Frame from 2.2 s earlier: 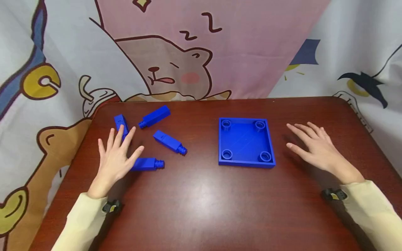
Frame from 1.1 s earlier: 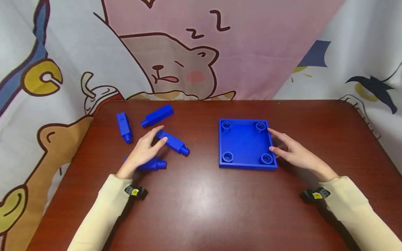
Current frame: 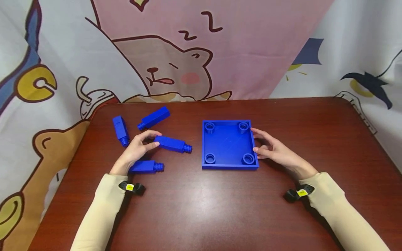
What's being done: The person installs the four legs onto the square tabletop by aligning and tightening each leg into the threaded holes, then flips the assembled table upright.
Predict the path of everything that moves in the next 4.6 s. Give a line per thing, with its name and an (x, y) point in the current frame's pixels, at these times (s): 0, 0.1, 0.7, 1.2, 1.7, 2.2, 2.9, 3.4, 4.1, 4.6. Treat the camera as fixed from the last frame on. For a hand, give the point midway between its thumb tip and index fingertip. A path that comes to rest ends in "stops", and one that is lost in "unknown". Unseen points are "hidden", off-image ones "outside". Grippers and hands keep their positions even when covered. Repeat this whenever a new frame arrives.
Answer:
blue square tabletop: (229, 144) (229, 144) (229, 144) (229, 144) (229, 145) (227, 143) (221, 139) stops
blue threaded table leg: (173, 144) (173, 144) (174, 141) (177, 130) (202, 122) (223, 111) (236, 113) stops
left hand: (164, 139) (164, 140) (165, 137) (174, 120) (205, 110) (230, 100) (246, 101) stops
right hand: (258, 140) (258, 140) (258, 140) (258, 140) (258, 139) (256, 139) (248, 134) stops

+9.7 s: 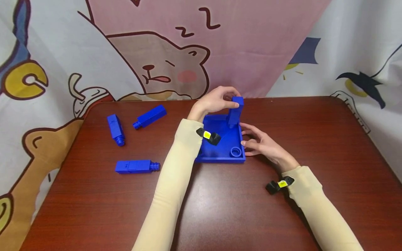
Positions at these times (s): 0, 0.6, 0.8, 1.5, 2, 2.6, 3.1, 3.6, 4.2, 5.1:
blue threaded table leg: (150, 116) (150, 116) (150, 116) (150, 116) (150, 116) (150, 116) (150, 116) (153, 117) (155, 116) (176, 109)
left hand: (245, 101) (246, 101) (247, 102) (240, 97) (208, 100) (175, 97) (163, 103) (164, 106) (166, 110) (181, 96)

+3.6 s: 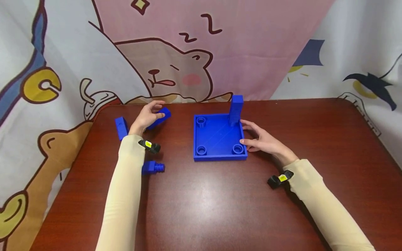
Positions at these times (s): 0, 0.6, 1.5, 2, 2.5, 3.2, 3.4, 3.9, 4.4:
blue threaded table leg: (157, 119) (159, 118) (178, 112) (191, 111) (198, 105) (198, 112) (198, 112) (200, 112) (202, 112)
left hand: (169, 108) (171, 112) (184, 99) (194, 99) (201, 96) (202, 102) (202, 100) (206, 98) (204, 101)

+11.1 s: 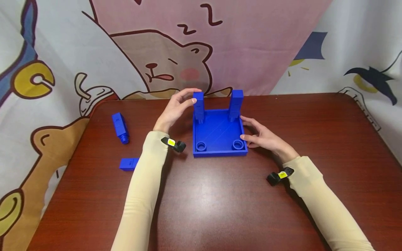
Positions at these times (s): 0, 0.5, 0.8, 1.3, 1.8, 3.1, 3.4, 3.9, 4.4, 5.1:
blue threaded table leg: (121, 128) (121, 128) (121, 128) (121, 128) (121, 128) (121, 129) (123, 128) (130, 124) (143, 122) (157, 121)
left hand: (203, 95) (199, 96) (190, 99) (164, 100) (131, 104) (124, 117) (126, 116) (134, 111) (147, 109) (161, 109)

